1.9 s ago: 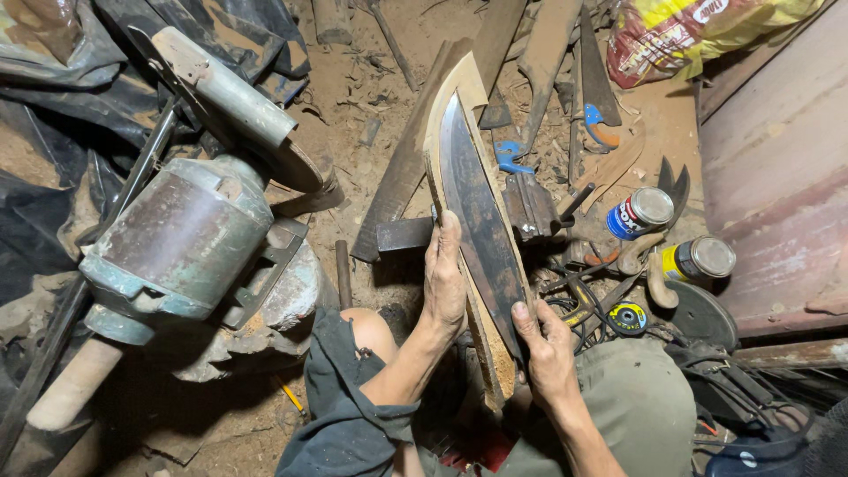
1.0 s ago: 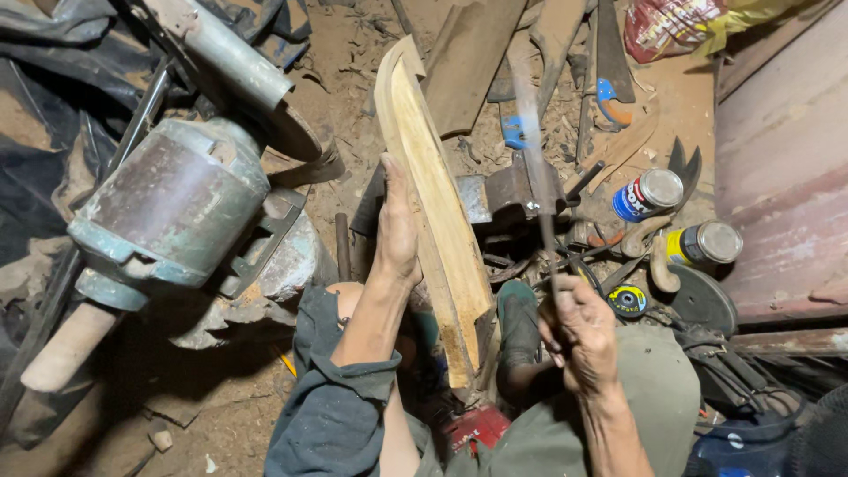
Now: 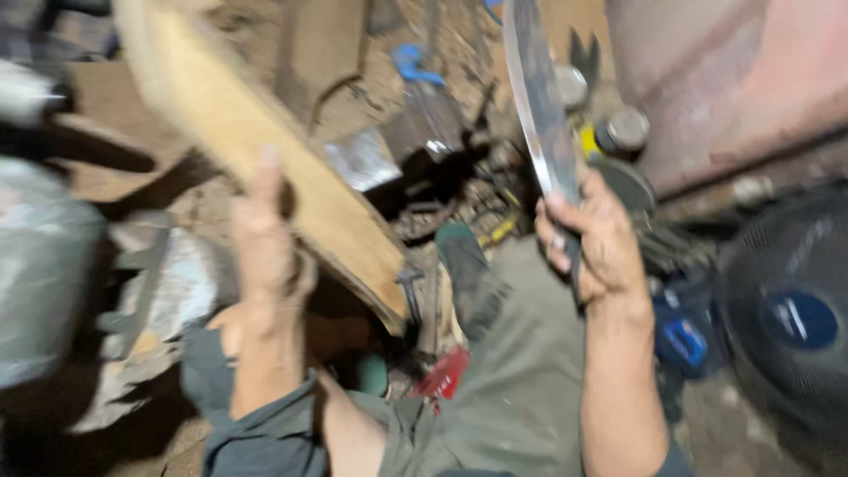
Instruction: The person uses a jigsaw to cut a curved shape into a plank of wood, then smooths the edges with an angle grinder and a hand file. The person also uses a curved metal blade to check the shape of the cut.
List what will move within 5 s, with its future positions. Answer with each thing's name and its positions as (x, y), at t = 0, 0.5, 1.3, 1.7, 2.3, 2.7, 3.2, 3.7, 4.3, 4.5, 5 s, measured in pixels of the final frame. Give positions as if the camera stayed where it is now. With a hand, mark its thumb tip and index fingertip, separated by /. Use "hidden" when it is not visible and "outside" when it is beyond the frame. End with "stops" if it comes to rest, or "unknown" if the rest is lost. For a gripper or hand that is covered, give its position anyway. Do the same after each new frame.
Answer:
carved wooden sheath half: (265, 156) (322, 170) (386, 162) (412, 158) (385, 158) (385, 158) (385, 158) (382, 165) (384, 172) (388, 173) (391, 175)
large curved steel blade: (541, 119) (559, 218) (538, 202) stops
orange and black angle grinder: hidden (700, 387) (710, 382) (721, 456) (667, 387) (576, 271) (383, 258) (405, 244) (397, 242) stops
left hand: (259, 162)/(277, 147) (280, 174)/(290, 176) (380, 231)/(386, 234) (407, 195)/(437, 193) (530, 289)/(518, 278) (569, 421)/(536, 344) (360, 293)/(362, 282) (381, 242)/(381, 236) (379, 236)/(385, 240) stops
right hand: (552, 200)/(556, 177) (585, 251)/(586, 250) (699, 392)/(708, 396) (691, 383)/(683, 386) (777, 302)/(735, 302) (637, 209)/(603, 203) (435, 245)/(430, 246) (432, 270)/(439, 252) (421, 274)/(425, 253) stops

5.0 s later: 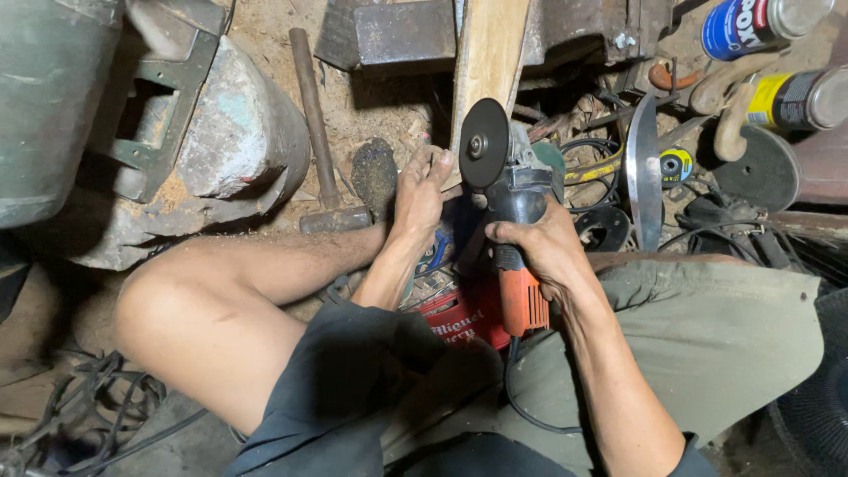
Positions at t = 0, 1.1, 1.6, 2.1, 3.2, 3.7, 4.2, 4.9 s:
carved wooden sheath half: (490, 60) (499, 51) (500, 34) (501, 24) (504, 17) stops
orange and black angle grinder: (517, 219) (522, 201) (522, 178) (525, 157) (528, 132) (529, 130) (531, 139) (525, 131)
right hand: (492, 232)/(503, 205) (497, 213)/(509, 188) (498, 191)/(509, 168) (505, 173)/(507, 156) (504, 149)/(514, 128) (503, 151)/(513, 130) (505, 159)/(518, 135) (496, 150)/(513, 125)

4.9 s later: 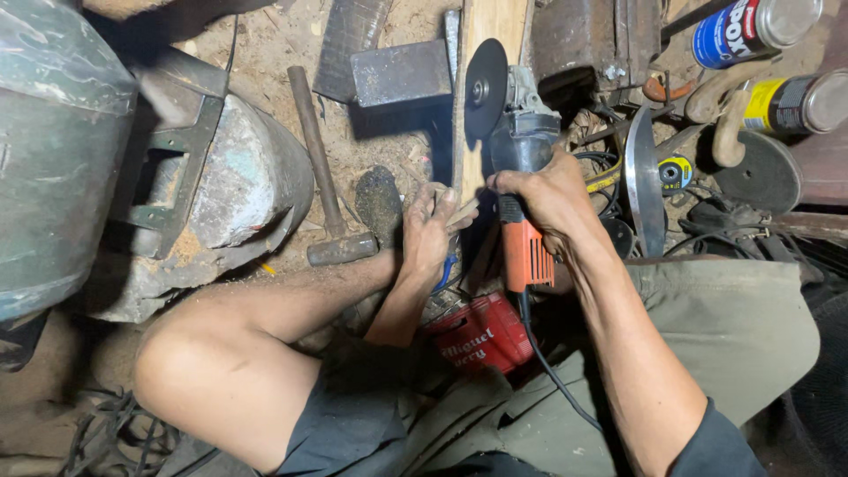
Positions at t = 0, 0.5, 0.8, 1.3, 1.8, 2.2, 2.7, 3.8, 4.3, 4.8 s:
carved wooden sheath half: (496, 42) (493, 43) (492, 51) (490, 55) (492, 42) (492, 22) (476, 91) (465, 79) (467, 83) (461, 69)
orange and black angle grinder: (521, 162) (520, 170) (533, 182) (521, 184) (518, 167) (519, 140) (521, 106) (577, 100) (590, 151) (522, 209)
left hand: (450, 191)/(454, 192) (450, 190)/(454, 191) (449, 190)/(453, 189) (449, 189)/(454, 193) (447, 207)/(449, 206) (446, 214)/(449, 213) (447, 210)/(450, 209) (432, 199)/(437, 197) (423, 178)/(433, 174) (427, 168)/(436, 167)
right hand: (495, 182)/(509, 155) (495, 192)/(507, 161) (505, 209)/(515, 182) (499, 204)/(510, 175) (492, 187)/(503, 165) (496, 162)/(502, 144) (498, 130)/(502, 115) (557, 114)/(555, 111) (573, 166)/(570, 157) (500, 225)/(507, 199)

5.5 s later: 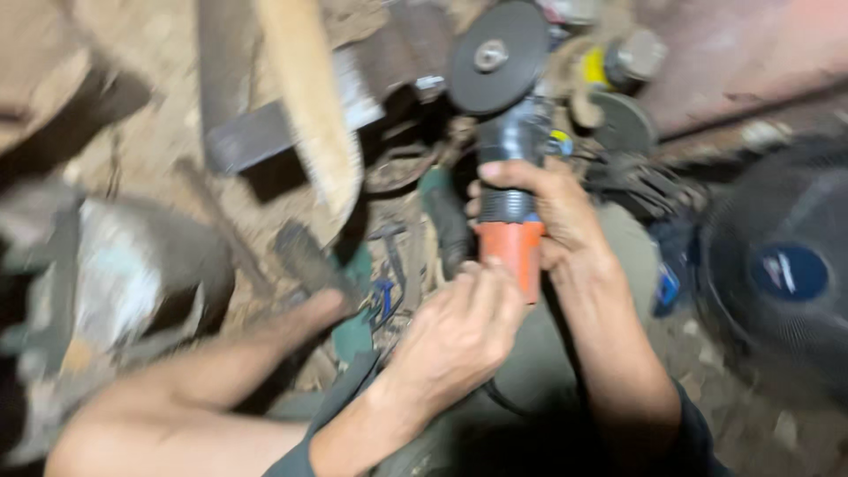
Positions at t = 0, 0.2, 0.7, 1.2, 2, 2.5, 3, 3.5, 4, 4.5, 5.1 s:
carved wooden sheath half: (307, 93) (307, 93) (307, 93) (307, 93) (307, 93) (255, 69) (269, 72) (259, 57) (280, 64) (250, 113) (279, 100)
orange and black angle grinder: (511, 156) (646, 187) (717, 312) (650, 373) (590, 372) hidden hidden hidden hidden hidden hidden
small hooked knife with orange handle: (496, 67) (496, 67) (496, 67) (496, 67) (496, 67) (496, 67) (487, 59) (479, 50) (494, 45) (402, 25) (205, 140)
left hand: (518, 298)/(507, 258) (660, 361)/(627, 243) (748, 432)/(749, 375) (777, 415)/(758, 382) (430, 276)/(422, 247) (255, 159)/(222, 155) (284, 174)/(283, 167) (282, 167)/(283, 162) (292, 172)/(288, 167) (277, 210)/(282, 207) (288, 200)/(300, 195)
right hand: (489, 168)/(487, 162) (644, 182)/(617, 172) (701, 338)/(703, 302) (626, 371)/(628, 361) (571, 375)/(580, 363) (532, 185)/(548, 172) (502, 58)/(509, 62) (515, 55)/(511, 50) (522, 35)/(523, 38) (455, 71)/(451, 53) (268, 131)/(276, 122)

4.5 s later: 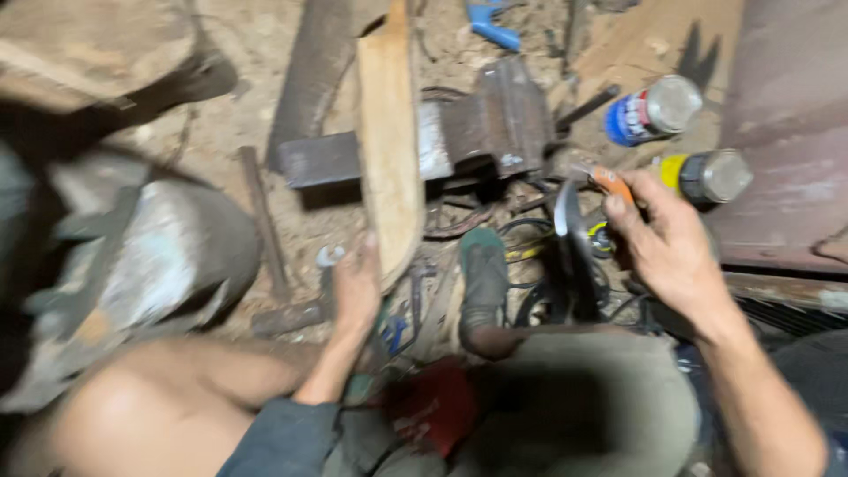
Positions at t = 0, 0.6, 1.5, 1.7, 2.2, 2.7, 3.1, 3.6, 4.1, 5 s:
carved wooden sheath half: (391, 146) (411, 147) (410, 147) (412, 148) (436, 145) (440, 150) (442, 150) (444, 152) (435, 168) (438, 167)
small hooked knife with orange handle: (611, 186) (357, 200) (355, 212) (359, 212) (377, 217) (389, 206) (386, 205) (380, 215) (405, 216) (401, 205)
left hand: (376, 240)/(375, 234) (391, 237)/(395, 229) (386, 234)/(399, 230) (387, 236)/(397, 230) (405, 241)/(404, 232) (407, 243)/(414, 239) (410, 244)/(414, 236) (410, 247)/(416, 238) (409, 242)/(415, 238) (405, 237)/(415, 237)
right hand: (606, 208)/(605, 187) (413, 182)/(422, 176) (415, 218)/(414, 200) (413, 204)/(424, 201) (429, 210)/(441, 205) (435, 214)/(447, 203) (423, 210)/(438, 200) (419, 226)/(426, 206) (450, 220)/(453, 208) (444, 203)/(445, 195)

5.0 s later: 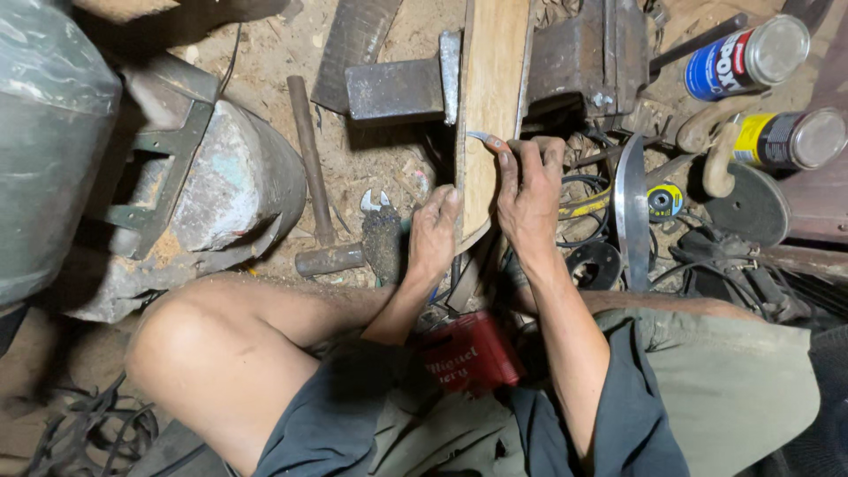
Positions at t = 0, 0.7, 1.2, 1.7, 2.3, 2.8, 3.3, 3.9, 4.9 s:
carved wooden sheath half: (492, 106) (515, 101) (500, 101) (500, 94) (492, 98) (497, 96) (493, 87) (504, 98) (493, 87)
small hooked knife with orange handle: (493, 143) (522, 146) (531, 137) (507, 135) (607, 95) (500, 150) (485, 150) (507, 157) (523, 111)
left hand: (454, 186)/(459, 186) (475, 198)/(468, 185) (468, 180)/(455, 173) (463, 181)/(455, 174) (453, 180)/(445, 172) (464, 177)/(462, 174) (463, 181)/(478, 168) (466, 178)/(487, 186) (462, 174)/(478, 172)
right hand: (504, 147)/(504, 137) (537, 151)/(542, 135) (552, 139)/(552, 128) (517, 140)/(520, 137) (591, 119)/(596, 99) (499, 167)/(501, 151) (481, 169)/(487, 154) (518, 177)/(511, 152) (496, 146)/(503, 120)

